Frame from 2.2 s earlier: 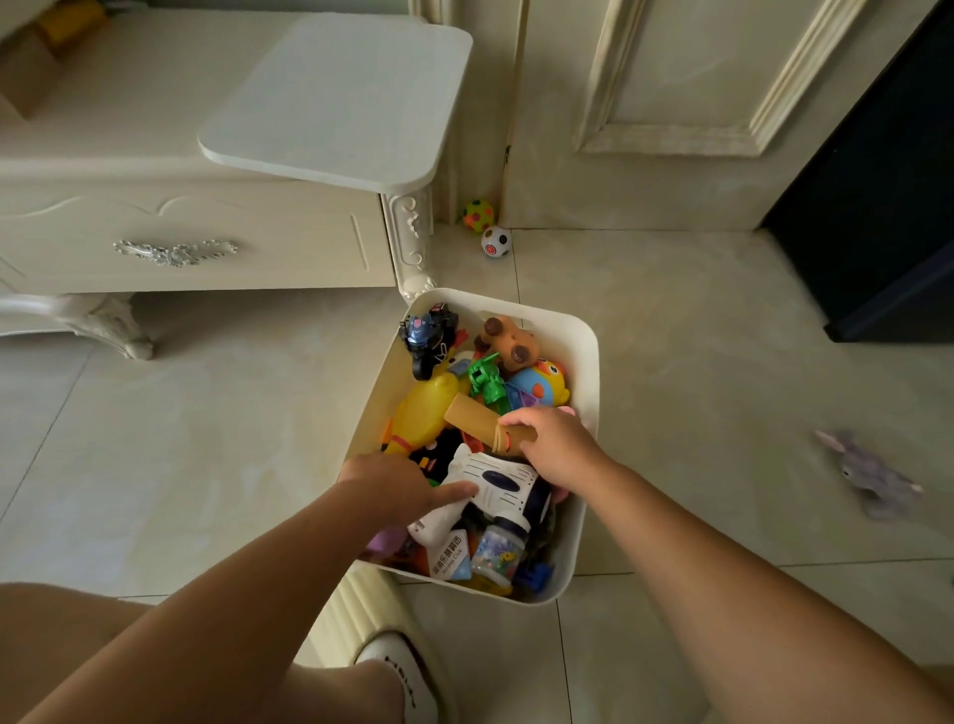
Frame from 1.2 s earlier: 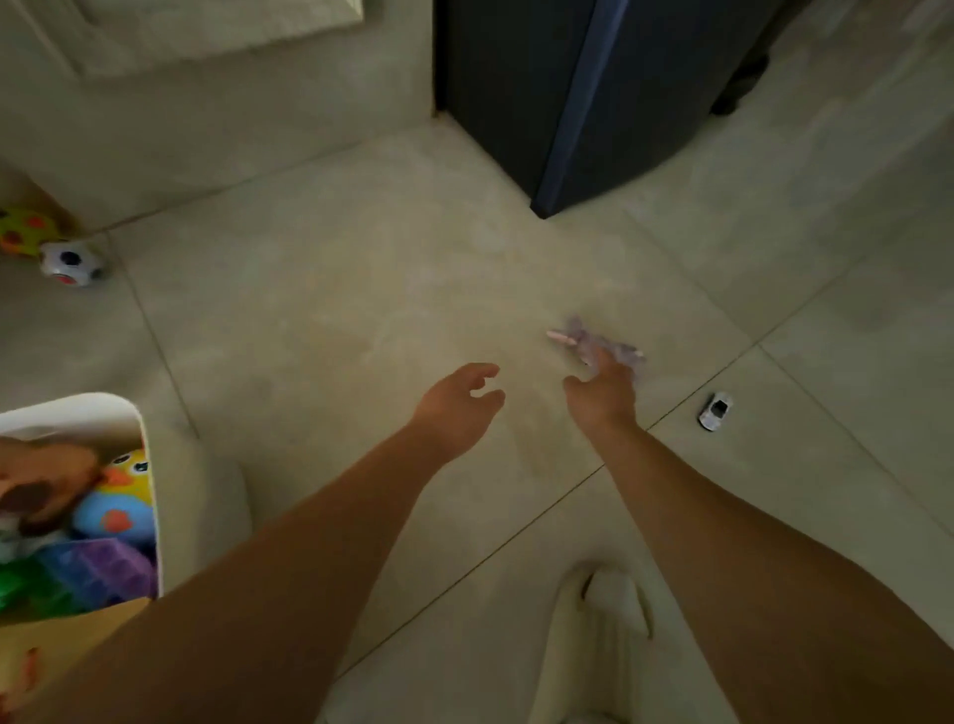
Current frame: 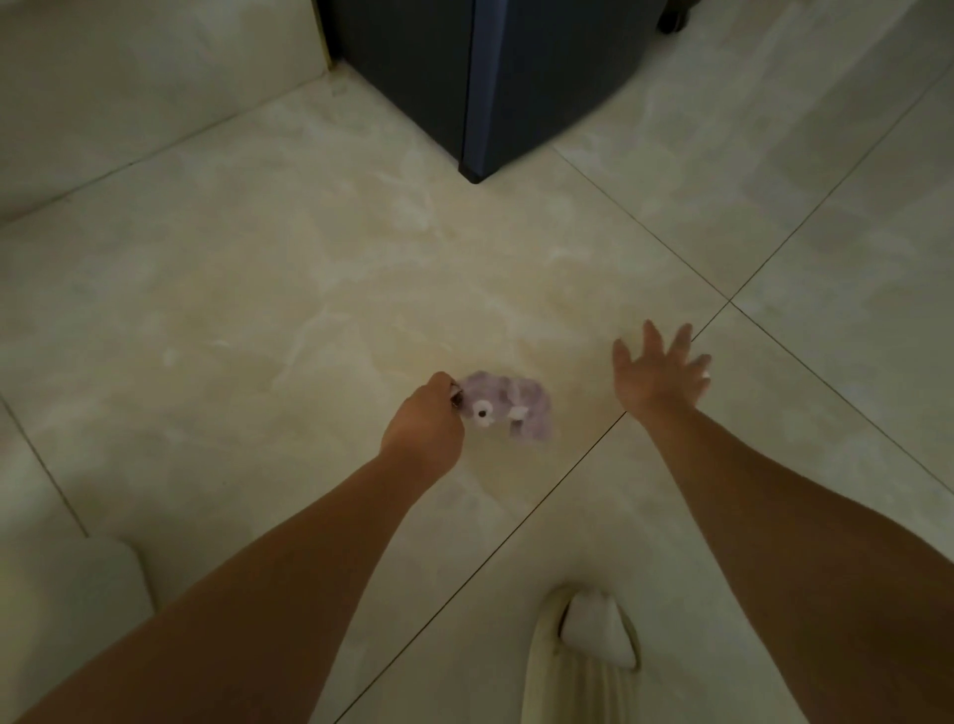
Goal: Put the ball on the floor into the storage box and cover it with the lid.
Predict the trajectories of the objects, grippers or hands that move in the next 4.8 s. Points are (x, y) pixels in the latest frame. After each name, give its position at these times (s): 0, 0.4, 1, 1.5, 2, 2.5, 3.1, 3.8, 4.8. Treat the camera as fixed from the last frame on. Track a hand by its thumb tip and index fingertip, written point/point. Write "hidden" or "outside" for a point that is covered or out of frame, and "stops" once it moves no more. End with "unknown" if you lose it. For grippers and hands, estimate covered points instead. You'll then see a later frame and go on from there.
purple plush rabbit: (505, 405) (484, 409) (354, 419) outside outside outside (298, 470) stops
white storage box: outside outside outside outside outside outside outside outside (291, 415)
left hand: (439, 400)/(452, 402) (415, 411)/(427, 412) (223, 468)/(248, 460) outside outside outside outside outside outside
right hand: (619, 349)/(649, 330) (609, 400)/(624, 362) (368, 421)/(370, 404) outside outside outside outside outside (299, 535)/(357, 469)

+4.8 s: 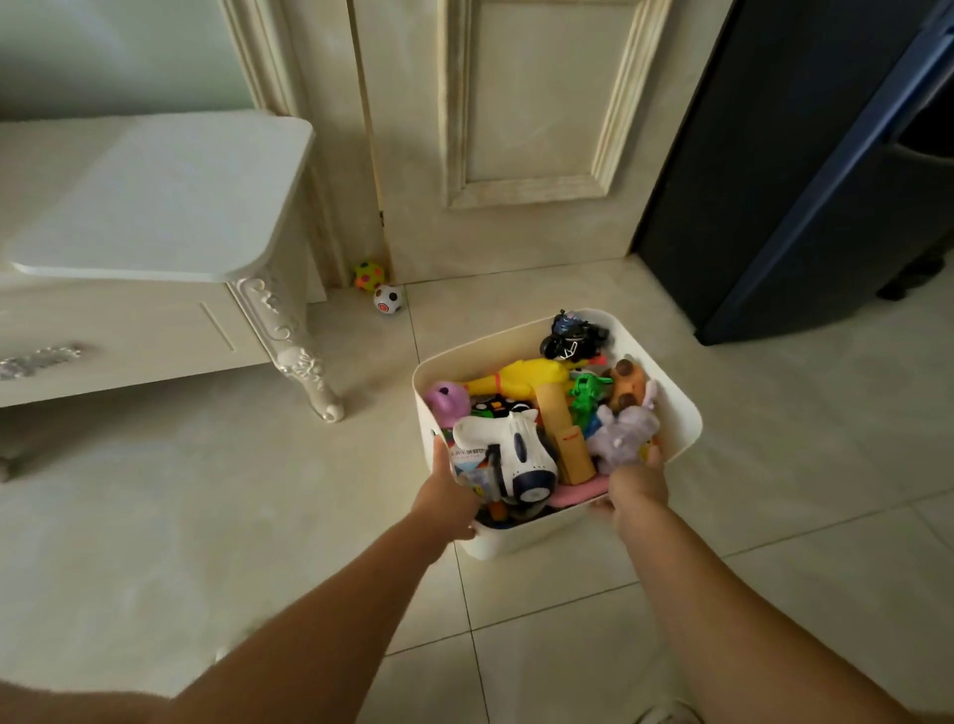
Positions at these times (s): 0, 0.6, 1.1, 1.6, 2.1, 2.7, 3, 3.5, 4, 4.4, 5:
white storage box: (544, 430) (537, 454) (537, 454) (537, 454) (537, 454) (537, 454) (537, 454) (537, 454) (537, 454) (537, 454) (532, 412)
yellow spotted ball: (368, 276) (368, 276) (368, 276) (368, 276) (374, 281) (409, 275) (437, 255) (500, 364) (502, 373) (479, 361) (479, 361)
white rainbow puzzle ball: (388, 299) (388, 299) (388, 299) (413, 316) (449, 311) (453, 283) (479, 265) (546, 367) (552, 388) (532, 381) (532, 381)
left hand: (478, 499)/(442, 427) (391, 362)/(391, 341) (384, 313)/(371, 295) (378, 291)/(353, 278) (385, 285)/(363, 270) (425, 274)/(405, 264) (457, 265)/(430, 239) (506, 379)/(497, 324) (528, 412)/(509, 345) (491, 371)/(474, 324) (417, 395)/(420, 388)
right hand: (620, 451)/(642, 443) (462, 302)/(451, 286) (401, 297)/(396, 277) (409, 319)/(415, 304) (436, 312)/(438, 307) (440, 283)/(445, 275) (473, 262)/(477, 253) (527, 355)/(540, 347) (537, 386)/(546, 371) (583, 342)/(588, 344) (648, 425)/(647, 422)

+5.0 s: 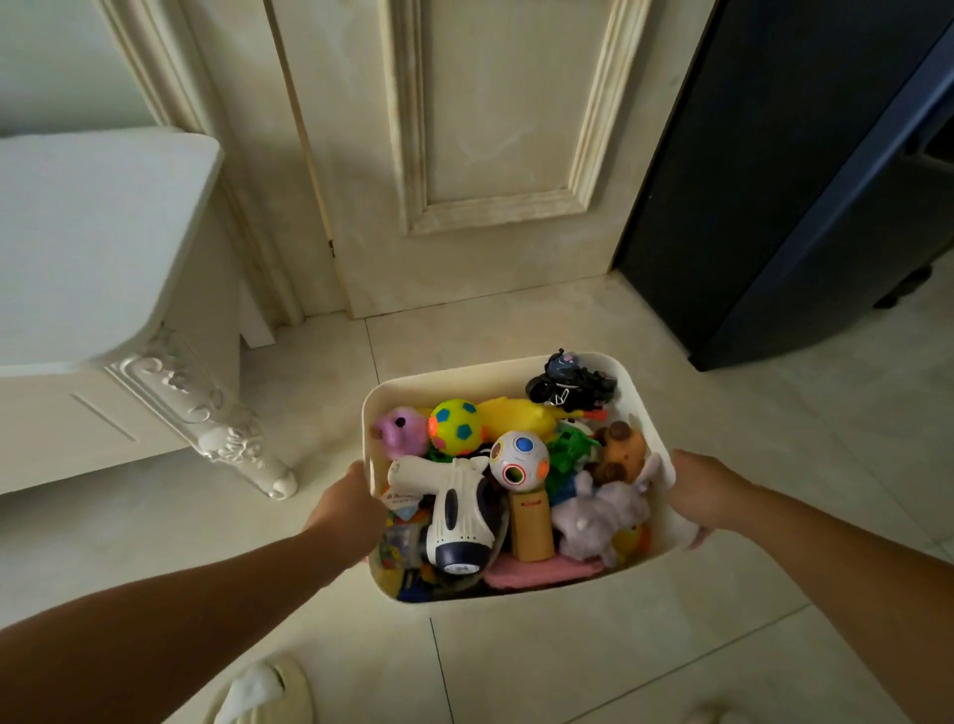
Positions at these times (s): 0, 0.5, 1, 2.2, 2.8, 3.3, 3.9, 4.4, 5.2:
white storage box: (522, 478) (515, 505) (515, 505) (515, 505) (515, 505) (515, 505) (515, 505) (515, 505) (510, 485)
white box lid: (86, 246) (86, 246) (76, 246) (521, 438) (511, 429) (513, 443) (510, 457) (515, 457) (509, 432)
left hand: (378, 488)/(382, 475) (259, 367)/(224, 359) (23, 294)/(44, 303) (404, 495)/(370, 475) (401, 467)/(360, 432) (399, 489)/(353, 440) (425, 441)/(375, 397) (423, 440)/(360, 396) (403, 482)/(406, 527)
right hand: (663, 499)/(661, 492) (509, 354)/(516, 312) (422, 391)/(423, 352) (638, 458)/(694, 435) (628, 451)/(671, 423) (631, 484)/(680, 452) (599, 431)/(632, 393) (615, 430)/(650, 398) (633, 488)/(625, 475)

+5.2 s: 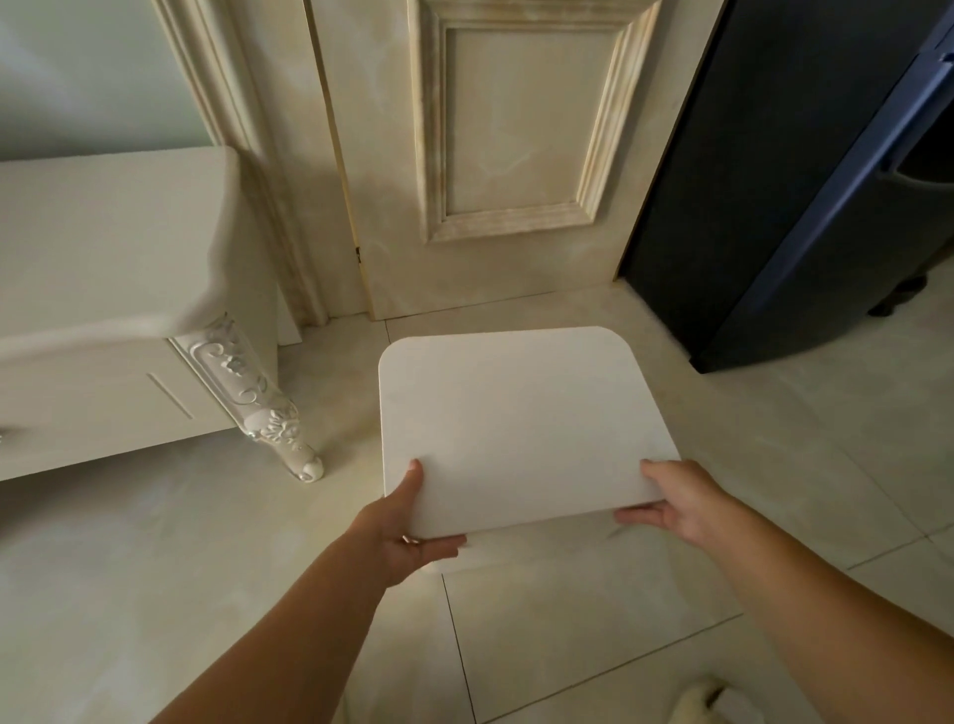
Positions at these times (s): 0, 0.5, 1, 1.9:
white storage box: (522, 463) (476, 368) (451, 322) (445, 307)
white box lid: (519, 427) (470, 325) (445, 285) (440, 274)
left hand: (428, 455)/(428, 499) (399, 345)/(393, 390) (386, 307)/(384, 348) (374, 298)/(366, 319)
right hand: (632, 468)/(626, 458) (560, 364)/(573, 365) (536, 302)/(557, 294) (540, 307)/(565, 301)

